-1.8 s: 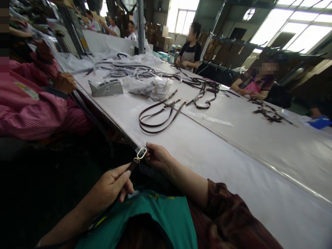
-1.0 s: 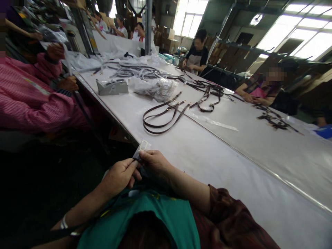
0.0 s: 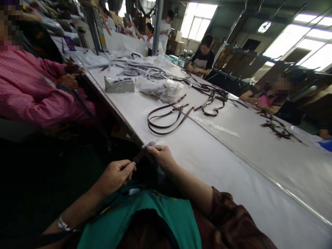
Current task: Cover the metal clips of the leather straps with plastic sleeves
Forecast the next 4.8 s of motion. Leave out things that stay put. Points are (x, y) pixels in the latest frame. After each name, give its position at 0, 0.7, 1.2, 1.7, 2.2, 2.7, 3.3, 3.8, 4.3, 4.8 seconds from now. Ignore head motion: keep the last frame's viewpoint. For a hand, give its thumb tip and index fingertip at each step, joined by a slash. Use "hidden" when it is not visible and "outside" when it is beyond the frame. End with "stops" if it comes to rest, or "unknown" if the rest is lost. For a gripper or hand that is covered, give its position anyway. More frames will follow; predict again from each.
brown leather strap with metal clips: (136, 160) (132, 162) (132, 161) (132, 159) (132, 160) (131, 161) (128, 160) (115, 172) (70, 173) (95, 171)
clear plastic sleeve: (150, 145) (146, 148) (146, 149) (142, 146) (141, 147) (141, 145) (141, 147) (124, 146) (71, 157) (106, 157)
left hand: (137, 163)/(135, 172) (134, 164)/(128, 175) (136, 162)/(134, 167) (138, 160)/(138, 153) (137, 164)/(137, 159) (135, 163)/(137, 157) (131, 162)/(134, 164) (117, 186)/(124, 170) (71, 183)/(73, 183) (95, 176)/(101, 172)
right hand: (147, 147)/(152, 156) (145, 147)/(147, 161) (138, 154)/(143, 165) (137, 158)/(138, 157) (139, 157)/(137, 160) (134, 162)/(137, 161) (131, 165)/(134, 166) (123, 161)/(125, 162) (75, 165)/(80, 165) (108, 155)/(108, 157)

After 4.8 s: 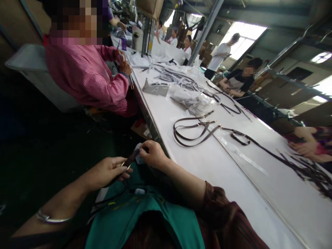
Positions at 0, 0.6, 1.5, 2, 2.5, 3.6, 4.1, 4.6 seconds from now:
brown leather strap with metal clips: (129, 162) (138, 160) (155, 134) (187, 134) (201, 126) (182, 110) (170, 109) (206, 92)
clear plastic sleeve: (139, 152) (146, 150) (168, 143) (197, 150) (200, 148) (194, 150) (187, 153) (196, 141)
left hand: (130, 168)/(132, 164) (143, 158)/(139, 165) (150, 134)/(148, 127) unknown
right hand: (140, 150)/(140, 152) (143, 159)/(144, 161) (168, 142)/(167, 144) (203, 143)/(204, 146) (208, 134)/(206, 134) (215, 134)/(213, 137) (208, 139)/(209, 141) (212, 116)/(209, 119)

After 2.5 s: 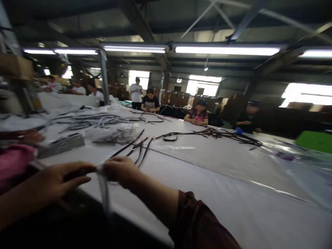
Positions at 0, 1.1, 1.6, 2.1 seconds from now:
brown leather strap with metal clips: (92, 169) (68, 166) (55, 173) (68, 146)
clear plastic sleeve: (104, 187) (108, 190) (110, 197) (93, 186)
right hand: (104, 170)/(105, 170) (119, 163)/(123, 164) (124, 167)/(128, 167) (97, 155)/(99, 157)

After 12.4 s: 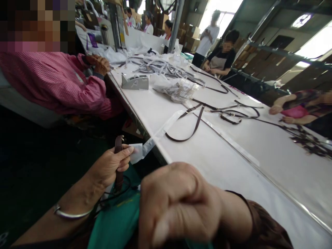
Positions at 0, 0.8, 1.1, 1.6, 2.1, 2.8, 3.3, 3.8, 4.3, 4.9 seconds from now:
brown leather strap with gold buckle: (119, 154) (123, 161) (135, 166) (140, 169) (142, 161) (156, 145) (152, 149) (150, 153) (152, 157) (146, 156)
clear plastic sleeve: (149, 145) (155, 145) (152, 143) (154, 142) (153, 143) (181, 124) (175, 125) (171, 129) (164, 140) (163, 136)
left hand: (135, 151)/(131, 150) (130, 162)/(133, 152) (135, 182)/(142, 179) (139, 186)/(147, 161) (145, 174)/(148, 166) unknown

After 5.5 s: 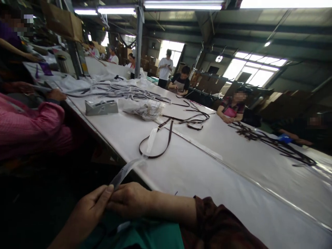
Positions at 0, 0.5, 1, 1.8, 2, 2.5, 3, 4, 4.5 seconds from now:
brown leather strap with gold buckle: (115, 183) hidden hidden (107, 195) (114, 193) (114, 189) (117, 188) (119, 191) (116, 194)
clear plastic sleeve: (126, 169) hidden hidden (118, 183) (124, 179) (130, 175) (133, 174) (124, 176) (119, 172)
right hand: (106, 208)/(110, 215) (122, 192)/(122, 194) (110, 190)/(105, 182) (119, 191)/(121, 187) (124, 190)/(126, 188) (131, 180)/(129, 177) (134, 175)/(132, 178) (126, 184)/(124, 185) (119, 194)/(119, 192)

